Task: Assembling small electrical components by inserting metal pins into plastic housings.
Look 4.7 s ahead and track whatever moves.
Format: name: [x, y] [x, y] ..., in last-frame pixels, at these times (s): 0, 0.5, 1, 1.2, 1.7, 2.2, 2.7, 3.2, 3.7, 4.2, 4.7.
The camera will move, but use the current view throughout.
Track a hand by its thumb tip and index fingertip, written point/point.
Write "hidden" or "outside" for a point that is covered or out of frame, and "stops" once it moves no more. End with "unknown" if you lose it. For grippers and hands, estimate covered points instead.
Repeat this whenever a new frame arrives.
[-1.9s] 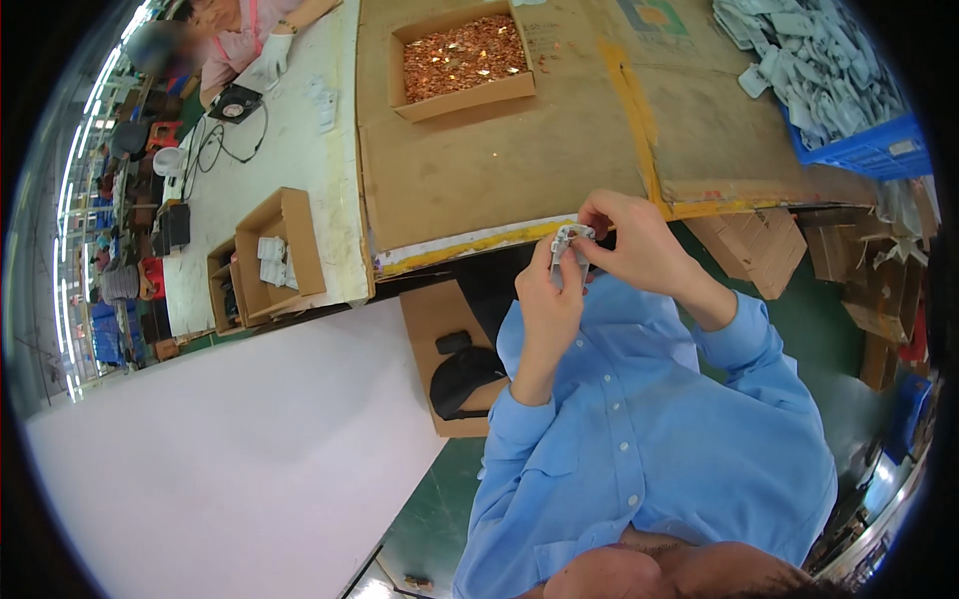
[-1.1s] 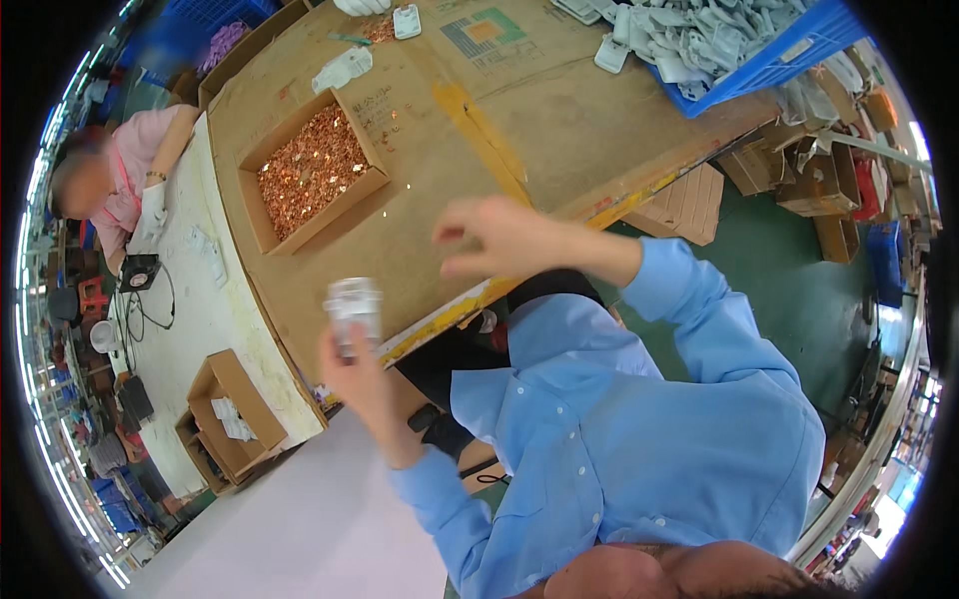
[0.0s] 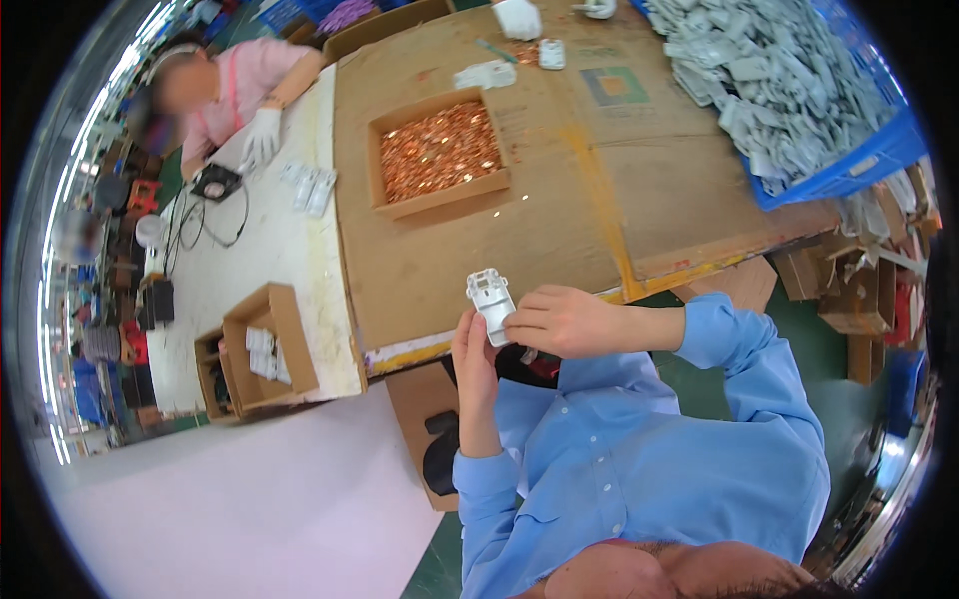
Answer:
white plastic housing: [491, 304] [446, 370] [448, 387] [450, 395] [472, 367] [513, 337] [543, 340] [537, 342] [548, 340] [545, 333] [541, 332]
small copper pin: hidden hidden hidden hidden hidden [531, 313] [558, 304] hidden hidden hidden hidden
left hand: [470, 315]/[485, 300] [443, 363]/[453, 340] [427, 386]/[449, 356] [426, 391]/[445, 360] [433, 357]/[459, 324] [468, 322]/[493, 303] [502, 323]/[528, 306] [511, 332]/[526, 311] [537, 340]/[540, 312] [537, 328]/[535, 315] [534, 329]/[536, 320]
right hand: [538, 340]/[520, 331] [443, 134]/[440, 134] [441, 141]/[444, 140] [436, 145]/[433, 138] [450, 156]/[453, 154] [538, 315]/[533, 307] [566, 306]/[562, 300] [545, 321]/[544, 317] [548, 318]/[548, 298] [548, 317]/[553, 304] [546, 320]/[554, 306]

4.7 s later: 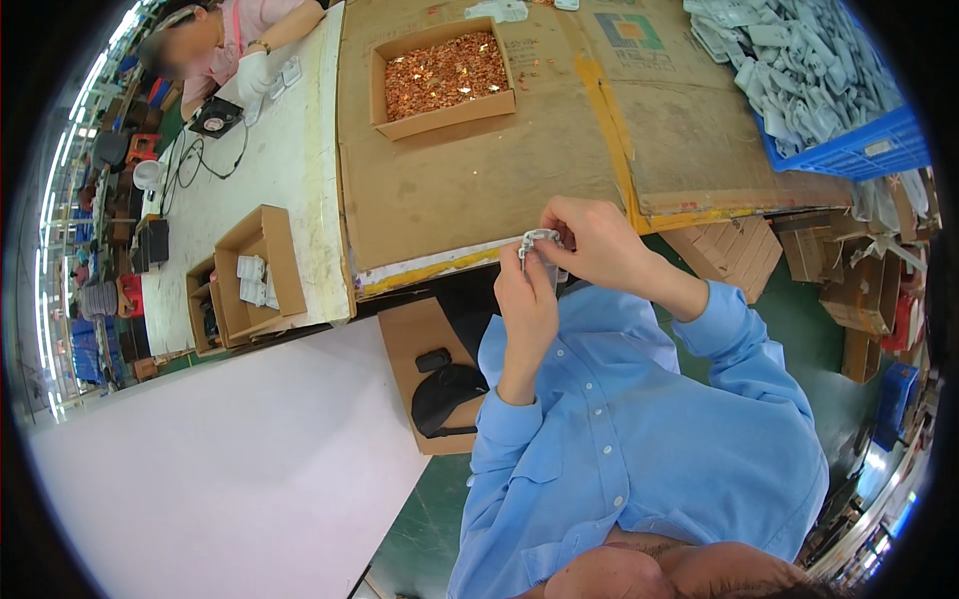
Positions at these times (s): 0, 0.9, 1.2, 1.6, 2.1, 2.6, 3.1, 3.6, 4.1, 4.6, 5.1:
white plastic housing: [539, 249] [529, 249] [510, 243] [327, 189] [290, 146] [299, 140] stops
pile of white plastic housings: [797, 72] [797, 72] [797, 72] [797, 72] [797, 72] [789, 30] [785, 34] [764, 49] [757, 55] [744, 63] [732, 71]
left hand: [532, 253]/[535, 245] [527, 251]/[527, 244] [505, 252]/[502, 238] [322, 197]/[313, 197] [298, 157]/[271, 155] [393, 157]/[368, 144] [491, 206]/[468, 185] [608, 227]/[583, 191] [772, 187]/[773, 132] [723, 167]/[720, 126] [705, 175]/[695, 147]
right hand: [545, 243]/[554, 229] [537, 246]/[541, 233] [514, 233]/[515, 217] [662, 34]/[677, 19] [798, 43]/[831, 58] [770, 51]/[804, 62] [718, 39]/[753, 45] [814, 33]/[843, 52] [782, 76]/[818, 84] [738, 74]/[763, 71] [690, 62]/[706, 44]

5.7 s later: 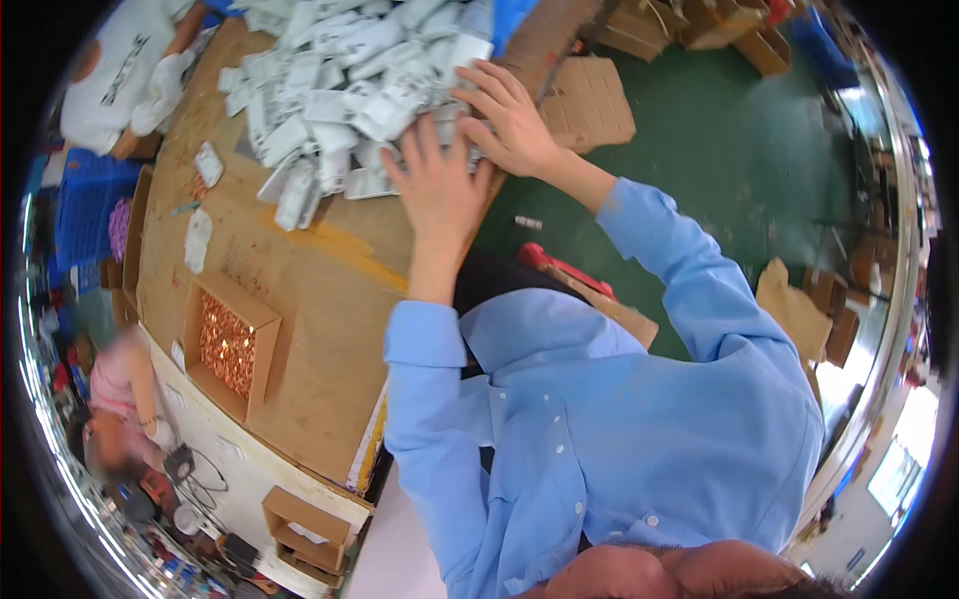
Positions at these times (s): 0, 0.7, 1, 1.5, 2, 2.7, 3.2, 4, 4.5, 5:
white plastic housing: [527, 222] [527, 222] [527, 222] [533, 229] [533, 223] [530, 199] [400, 272] [417, 389] [397, 399] [409, 359]
pile of white plastic housings: [360, 97] [319, 66] stops
left hand: [489, 159]/[461, 118] [480, 165]/[458, 112] [466, 134]/[457, 107] [442, 141]/[432, 114] [441, 139]/[427, 112] [422, 154]/[421, 127] [396, 318]/[386, 302] [387, 457]/[382, 428] [379, 467]/[371, 437] [385, 426]/[383, 395]
right hand: [465, 122]/[456, 89] [600, 193]/[604, 187] [561, 230]/[562, 226] [548, 223]/[550, 218] [548, 222]/[550, 220] [570, 218]/[571, 208] [457, 347]/[434, 347] [243, 323]/[240, 319] [254, 391]/[252, 387] [392, 395]/[392, 395]

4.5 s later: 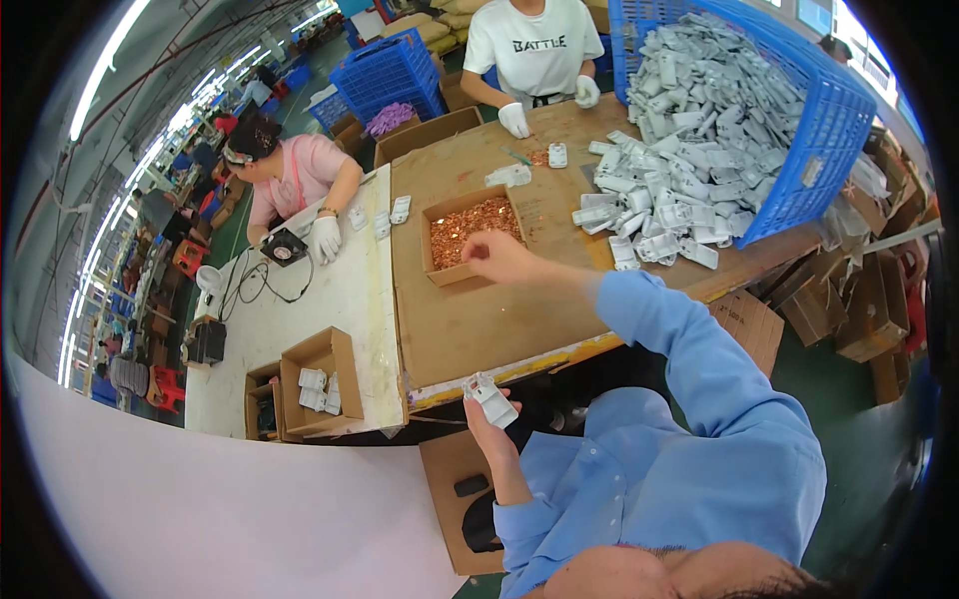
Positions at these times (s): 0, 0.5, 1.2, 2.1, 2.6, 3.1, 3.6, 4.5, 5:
white plastic housing: [490, 400] [547, 376] [560, 362] [562, 365] [559, 370] stops
left hand: [466, 399]/[481, 381] [528, 369]/[543, 355] [550, 362]/[553, 339] [558, 376]/[559, 352] [552, 373]/[558, 354] [551, 373]/[554, 355] [549, 362]/[556, 353] [548, 363]/[554, 359] [559, 367]/[562, 360]
right hand: [472, 264]/[471, 262] [571, 347]/[570, 348] [558, 350]/[558, 336] [564, 362]/[560, 345] [560, 360]/[560, 349] [555, 361]/[553, 352] [555, 354]/[554, 347] [554, 357]/[553, 349] [563, 360]/[559, 351]

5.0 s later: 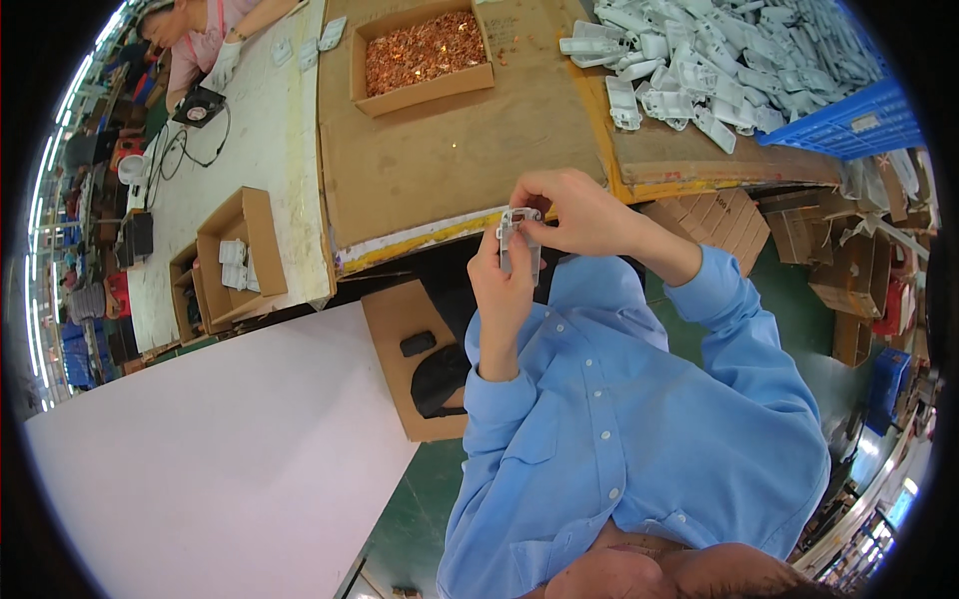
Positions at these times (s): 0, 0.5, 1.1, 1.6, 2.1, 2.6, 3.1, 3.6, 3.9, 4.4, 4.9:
white plastic housing: [518, 241] [516, 237] [306, 175] [262, 109] stops
white plastic housing: [623, 103] [623, 103] [627, 93] [526, 152] [433, 230] [453, 245] [459, 251] [494, 254] [510, 250] [521, 249] [520, 250]
small copper pin: hidden hidden hidden hidden hidden hidden hidden [517, 207] [545, 241] hidden hidden
left hand: [522, 230]/[526, 220] [515, 232]/[517, 218] [302, 186]/[292, 190] [403, 154]/[403, 148] [434, 241]/[426, 226] [461, 257]/[445, 235] [458, 259]/[449, 238] [511, 250]/[480, 215] [521, 247]/[492, 210] [528, 252]/[509, 216] [531, 263]/[521, 224]
right hand: [528, 222]/[523, 209] [524, 226]/[519, 212] [626, 133]/[618, 114] [566, 184]/[554, 174] [427, 50]/[413, 42] [436, 67]/[434, 64] [435, 65]/[431, 59] [522, 202]/[522, 191] [555, 238]/[556, 226] [548, 240]/[545, 233] [531, 245]/[531, 237]

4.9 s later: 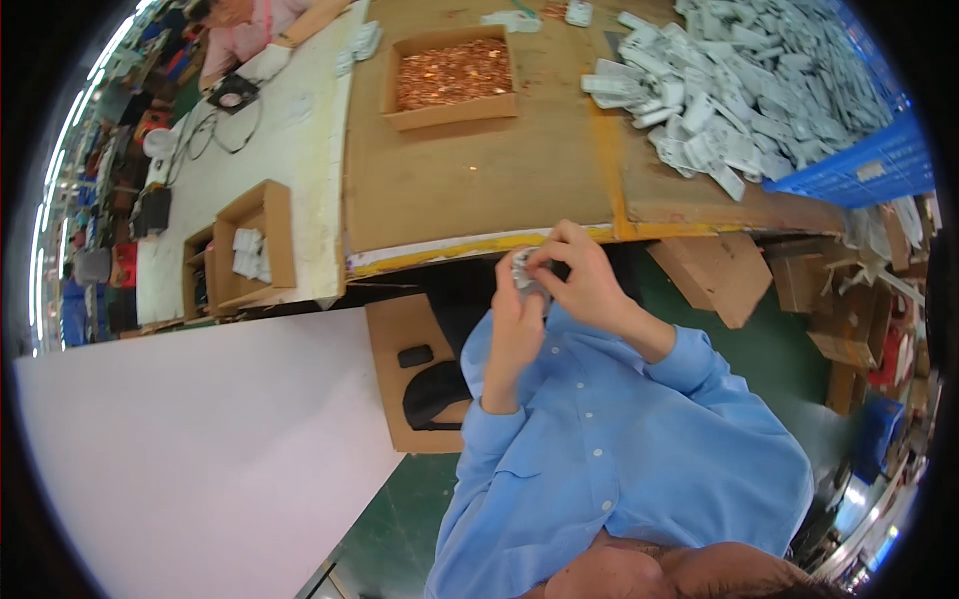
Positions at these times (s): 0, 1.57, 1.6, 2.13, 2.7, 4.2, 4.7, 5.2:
white plastic housing: [527, 274] [545, 275] [547, 273] [547, 273] [552, 276] [315, 122] stops
white plastic housing: hidden hidden hidden hidden hidden [669, 162] [533, 212] [459, 270]
left hand: [537, 288]/[532, 250] [541, 274]/[548, 258] [542, 274]/[549, 258] [542, 270]/[549, 253] [555, 277]/[557, 256] [329, 130]/[301, 126] [494, 215]/[513, 202] [439, 273]/[441, 262]
right hand: [539, 271]/[540, 264] [552, 269]/[560, 257] [551, 268]/[559, 256] [556, 266]/[565, 253] [561, 271]/[568, 256] [675, 194]/[677, 178] [546, 243]/[542, 229] [451, 92]/[445, 88]

